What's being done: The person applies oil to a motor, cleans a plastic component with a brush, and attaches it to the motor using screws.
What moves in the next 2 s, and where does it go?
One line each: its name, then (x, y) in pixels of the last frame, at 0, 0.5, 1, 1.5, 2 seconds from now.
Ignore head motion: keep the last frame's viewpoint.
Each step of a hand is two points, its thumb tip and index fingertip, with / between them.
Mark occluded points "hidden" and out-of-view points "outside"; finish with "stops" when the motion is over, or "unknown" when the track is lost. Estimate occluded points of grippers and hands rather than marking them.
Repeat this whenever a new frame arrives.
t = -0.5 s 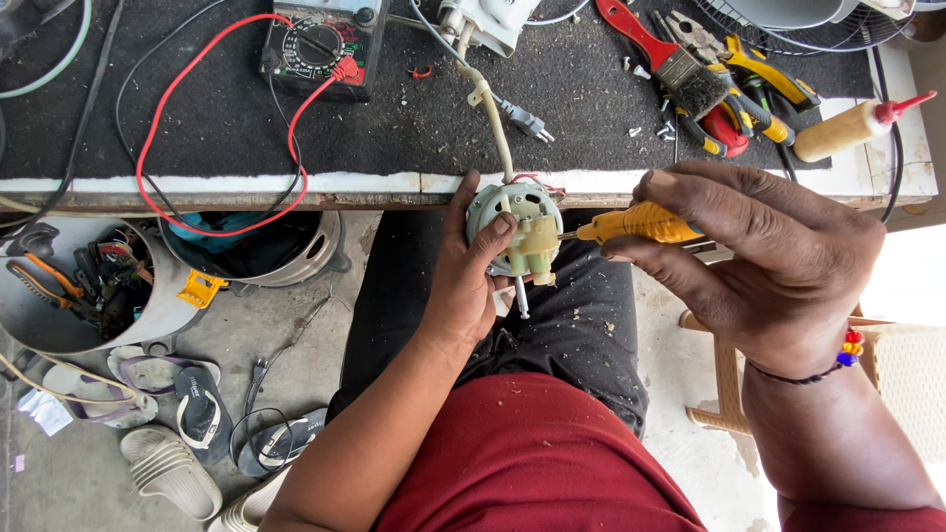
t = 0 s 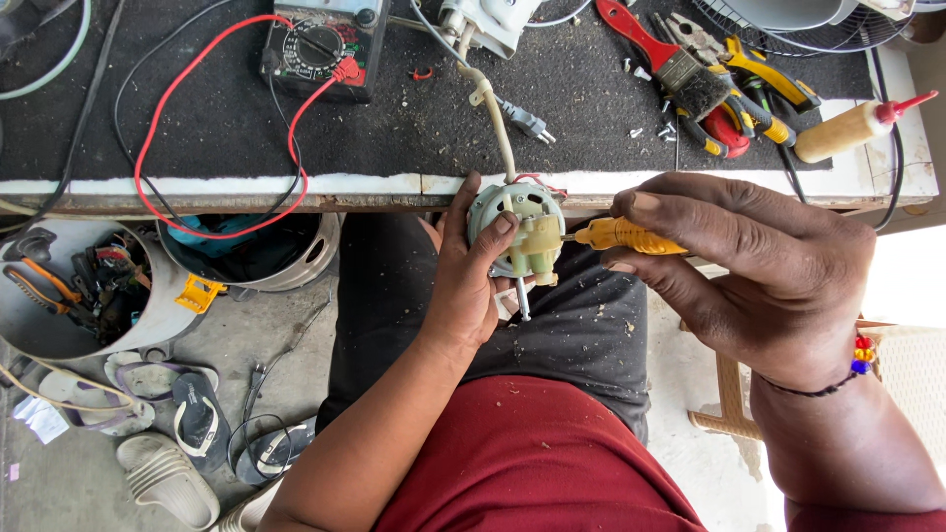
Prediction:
small fan motor with cream plastic gearbox: (519, 233) (516, 232) (510, 230) (469, 187) (485, 198)
yellow screwdriver: (631, 235) (797, 145) (681, 82) (636, 50) (646, 39)
left hand: (508, 218)/(476, 174) (495, 221)/(481, 178) (518, 252)/(486, 182) (469, 218)/(442, 123) (517, 277)/(465, 146)
right hand: (614, 266)/(641, 206) (851, 102)/(903, 5) (653, 83)/(663, 63) (632, 59)/(639, 55) (628, 58)/(628, 32)

